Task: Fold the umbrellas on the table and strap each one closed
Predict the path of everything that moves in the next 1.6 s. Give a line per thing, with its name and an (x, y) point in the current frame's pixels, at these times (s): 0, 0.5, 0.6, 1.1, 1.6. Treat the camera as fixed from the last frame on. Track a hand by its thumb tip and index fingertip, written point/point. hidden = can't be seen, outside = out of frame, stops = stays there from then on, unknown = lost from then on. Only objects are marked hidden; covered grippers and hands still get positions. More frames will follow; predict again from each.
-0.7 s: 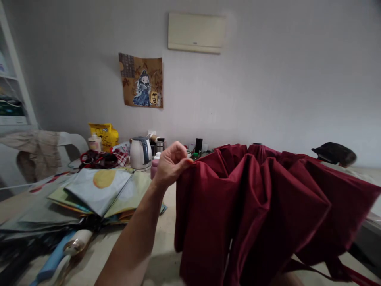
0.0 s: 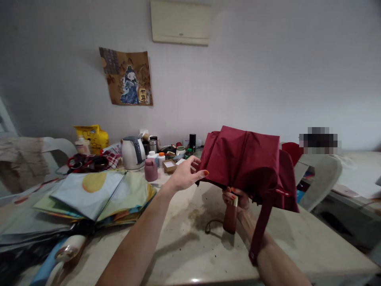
maroon folding umbrella: (244, 168) (237, 168) (236, 168) (238, 169) (240, 169)
left hand: (211, 173)/(201, 166) (209, 174)/(207, 169) (208, 175)/(208, 170) (203, 168)/(198, 170) (211, 181)/(208, 189)
right hand: (231, 189)/(230, 193) (226, 191)/(222, 190) (225, 190)/(222, 191) (230, 187)/(228, 184) (231, 188)/(229, 183)

